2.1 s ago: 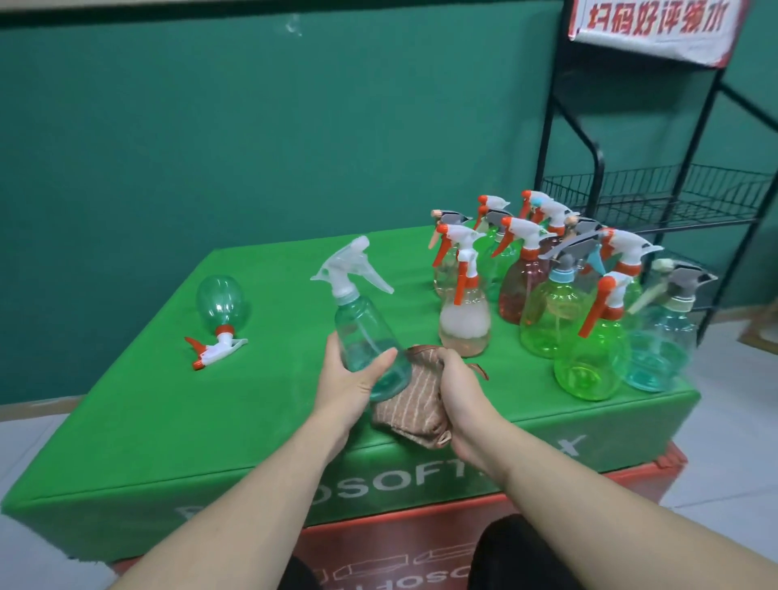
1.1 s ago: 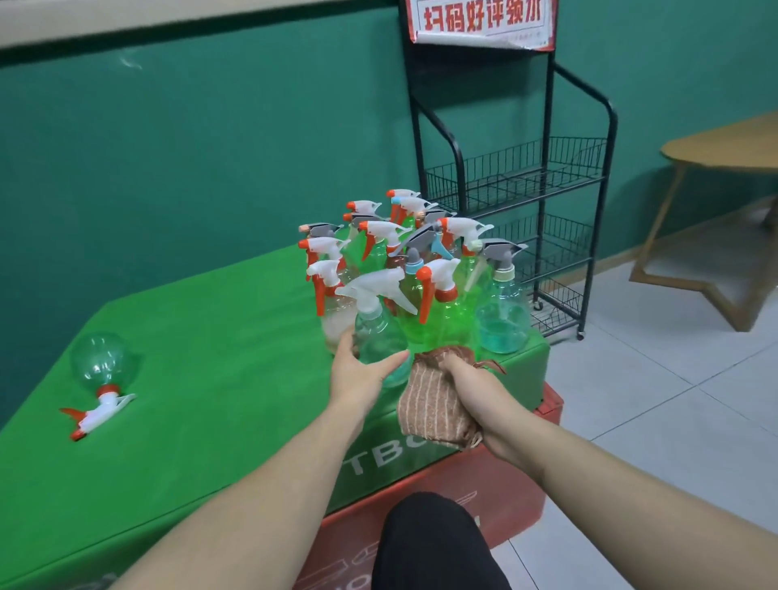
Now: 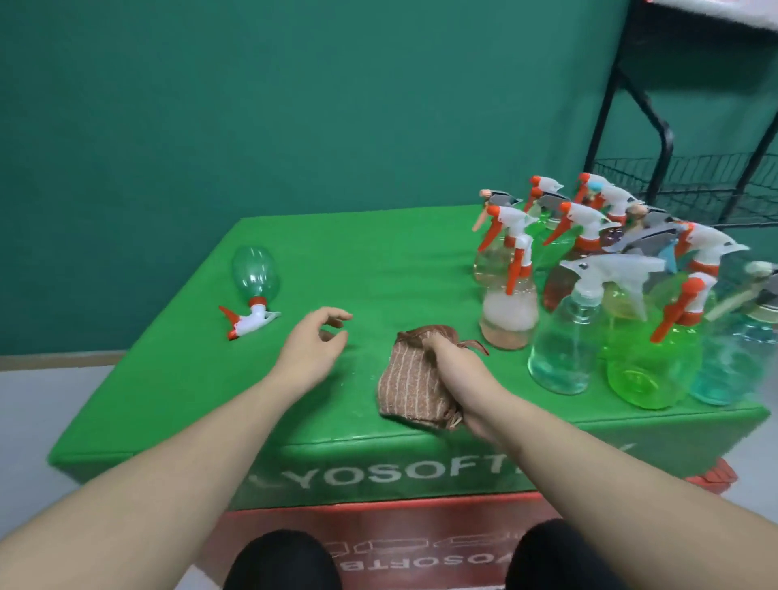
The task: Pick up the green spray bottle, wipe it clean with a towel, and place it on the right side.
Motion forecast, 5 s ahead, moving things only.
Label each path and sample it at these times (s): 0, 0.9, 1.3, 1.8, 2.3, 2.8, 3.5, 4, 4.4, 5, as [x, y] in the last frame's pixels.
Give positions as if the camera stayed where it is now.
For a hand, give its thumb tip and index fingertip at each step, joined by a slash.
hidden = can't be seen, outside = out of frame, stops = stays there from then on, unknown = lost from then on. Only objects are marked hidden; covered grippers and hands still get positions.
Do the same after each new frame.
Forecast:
clear green spray bottle with orange trigger: [255, 282] [249, 289] [276, 322] [320, 370] [332, 375] [335, 373] [332, 354] [334, 358] [328, 347] [321, 363]
brown striped towel: [416, 380] [342, 320] [360, 339] [394, 368] [401, 364] [376, 358] [410, 363] [384, 342] [409, 355] [384, 340]
left hand: [342, 333]/[350, 319] [267, 311]/[283, 298] [303, 326]/[309, 306] [361, 377]/[357, 345] [329, 408]/[338, 334] [335, 405]/[343, 337] [338, 386]/[328, 322] [340, 387]/[333, 323] [338, 377]/[323, 317] [328, 389]/[318, 323]
right hand: [425, 344]/[413, 363] [344, 289]/[337, 303] [364, 306]/[353, 320] [369, 353]/[371, 364] [391, 353]/[388, 362] [397, 333]/[373, 345] [432, 330]/[402, 328] [403, 314]/[379, 318] [429, 321]/[405, 327] [368, 311]/[367, 357]

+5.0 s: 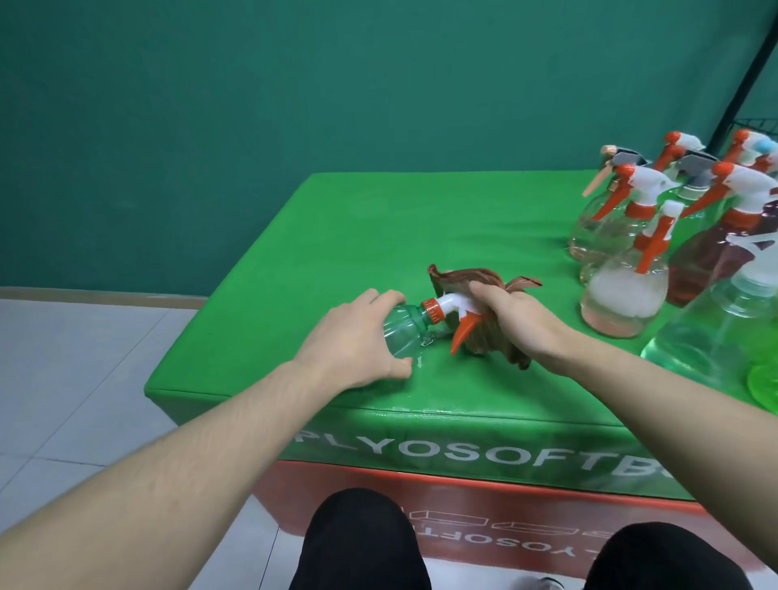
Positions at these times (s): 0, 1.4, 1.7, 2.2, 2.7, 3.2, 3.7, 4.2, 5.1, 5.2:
clear green spray bottle with orange trigger: [406, 328] [408, 333] [409, 332] [411, 331] [411, 322] [414, 326] [418, 328] [394, 304] [415, 307] [427, 310]
brown striped towel: [484, 311] [472, 315] [474, 315] [480, 342] [483, 338] [471, 338] [480, 343] [496, 331] [490, 340] [500, 335]
left hand: [413, 357]/[404, 285] [418, 359]/[412, 289] [418, 359]/[412, 292] [420, 357]/[411, 292] [421, 349]/[402, 287] [416, 360]/[403, 287] [418, 359]/[404, 290] [420, 326]/[375, 277] [444, 313]/[402, 265] [446, 313]/[412, 270]
right hand: [467, 278]/[462, 328] [462, 312]/[434, 276] [466, 314]/[435, 279] [485, 351]/[455, 304] [481, 387]/[456, 339] [460, 363]/[448, 345] [456, 371]/[450, 341] [482, 330]/[468, 304] [513, 287]/[480, 318] [524, 290]/[495, 313]

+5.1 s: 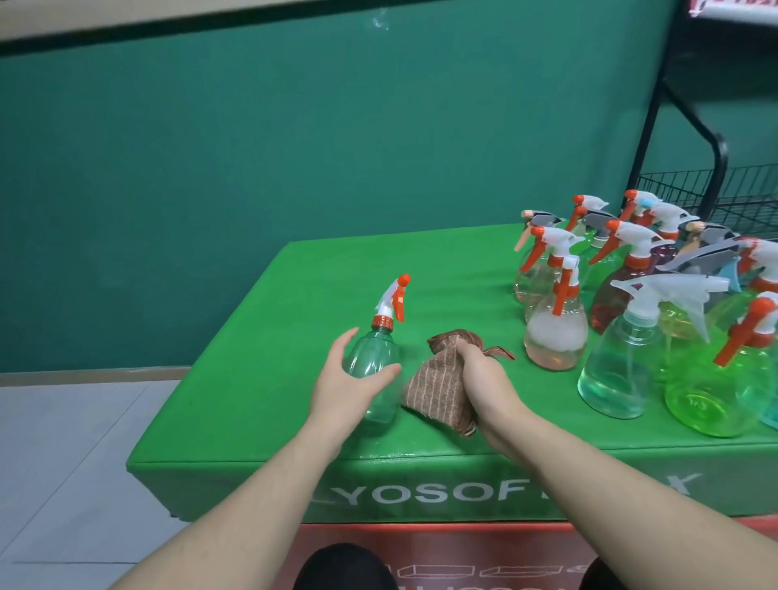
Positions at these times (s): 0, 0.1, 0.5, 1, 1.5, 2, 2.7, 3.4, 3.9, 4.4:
clear green spray bottle with orange trigger: [374, 361] [385, 363] [406, 371] [410, 369] [407, 370] [404, 370] [390, 368] [390, 373] [387, 357] [386, 368]
brown striped towel: [442, 384] [451, 379] [444, 350] [442, 349] [440, 349] [437, 344] [398, 339] [399, 352] [395, 364] [395, 337]
left hand: [399, 364]/[361, 325] [400, 364]/[370, 328] [413, 363]/[398, 350] [416, 362]/[398, 347] [405, 364]/[400, 347] [403, 361]/[407, 356] [389, 347]/[393, 335] [370, 347]/[385, 334] [375, 339]/[386, 346] [374, 351]/[386, 334]
right hand: [454, 337]/[434, 365] [466, 337]/[445, 360] [440, 329]/[435, 330] [428, 315]/[415, 333] [438, 326]/[433, 330] [445, 309]/[431, 342] [380, 342]/[376, 313] [389, 356]/[376, 338] [383, 407]/[367, 377] [380, 331]/[371, 321]

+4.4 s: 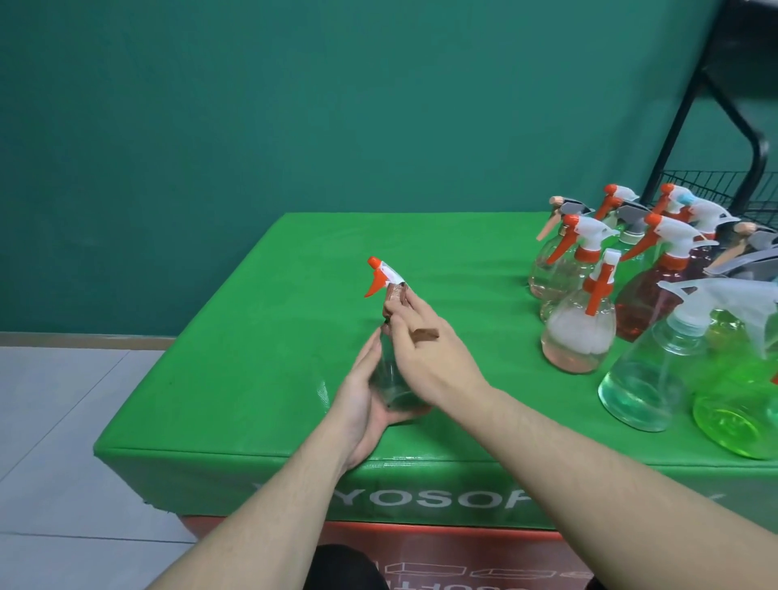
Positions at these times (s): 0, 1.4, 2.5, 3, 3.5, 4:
brown striped towel: [407, 326] [409, 335] [405, 328] [405, 353] [412, 354] [421, 330]
left hand: [383, 340]/[396, 322] [382, 341]/[406, 333] [387, 339]/[420, 340] [380, 327]/[408, 340] [381, 334]/[416, 341] [387, 343]/[414, 345]
right hand: [391, 318]/[380, 306] [397, 332]/[389, 303] [391, 324]/[390, 284] [401, 383]/[389, 334] [409, 386]/[398, 337] [412, 322]/[405, 294]

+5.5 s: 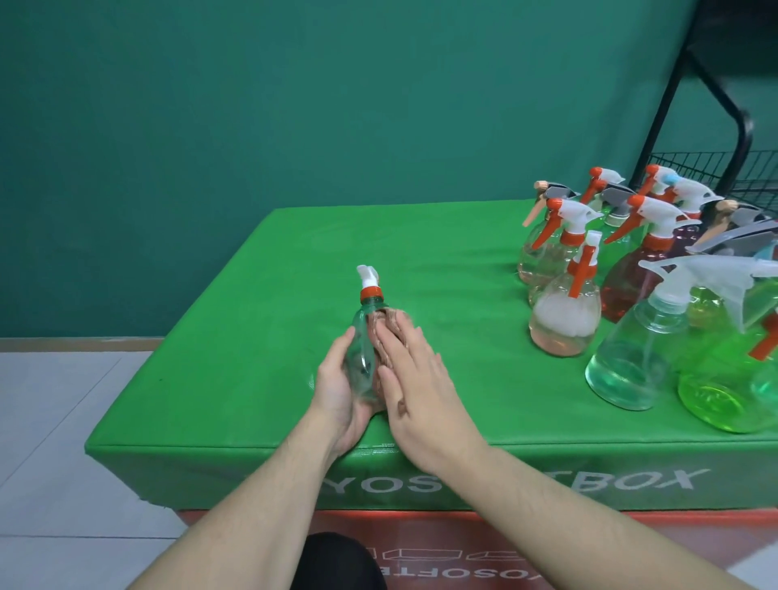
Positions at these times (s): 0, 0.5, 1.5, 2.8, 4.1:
clear green spray bottle with orange trigger: [370, 347] [384, 344] [382, 341] [360, 337] [384, 309]
brown striped towel: [387, 341] [402, 346] [404, 351] [386, 359] [435, 364]
left hand: [358, 332]/[396, 332] [387, 328]/[391, 330] [380, 329]/[378, 322] [367, 322]/[394, 332] [411, 307]/[375, 283]
right hand: [384, 365]/[376, 321] [401, 377]/[388, 327] [394, 392]/[378, 343] [383, 384]/[374, 334] [435, 324]/[427, 326]

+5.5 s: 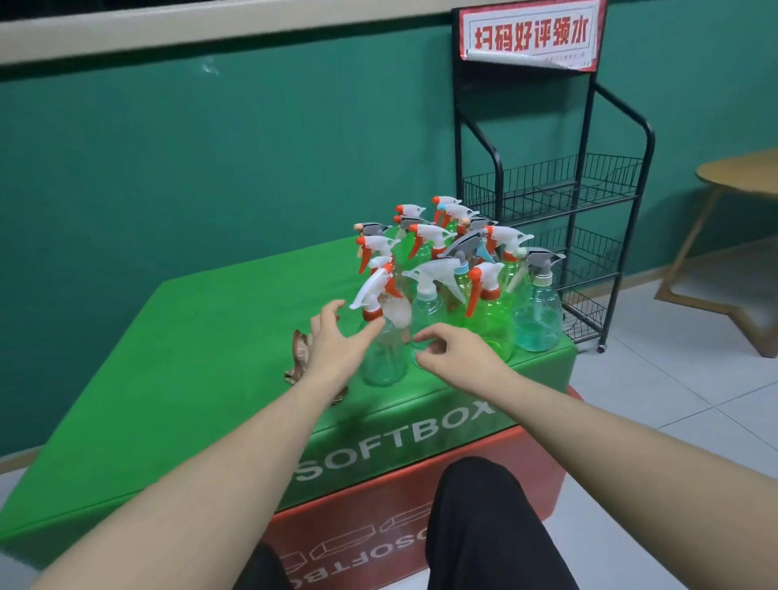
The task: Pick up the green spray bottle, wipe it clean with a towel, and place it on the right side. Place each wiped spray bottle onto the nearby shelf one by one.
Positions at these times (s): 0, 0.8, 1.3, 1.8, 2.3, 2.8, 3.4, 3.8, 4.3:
dark red spray bottle with blue nozzle: [459, 231] [459, 231] [459, 231] [459, 231] [468, 232] [474, 217] [546, 129] [515, 143] [484, 172]
bright green spray bottle with orange nozzle: [445, 215] [445, 215] [445, 215] [445, 215] [456, 215] [478, 195] [570, 112] [532, 139] [501, 170]
left hand: [386, 315]/[346, 298] [373, 196]/[373, 190] [439, 169]/[430, 170] [467, 185]/[442, 191] [464, 203]/[442, 213] [465, 196]/[456, 190] [539, 106]/[537, 100] [511, 124]/[510, 122] [486, 158]/[486, 159]
right hand: [419, 354]/[411, 339] [393, 192]/[389, 194] [458, 138]/[454, 144] [463, 168]/[451, 174] [450, 194]/[430, 196] [470, 174]/[465, 179] [563, 88]/[551, 91] [526, 120]/[518, 122] [495, 153]/[489, 155]

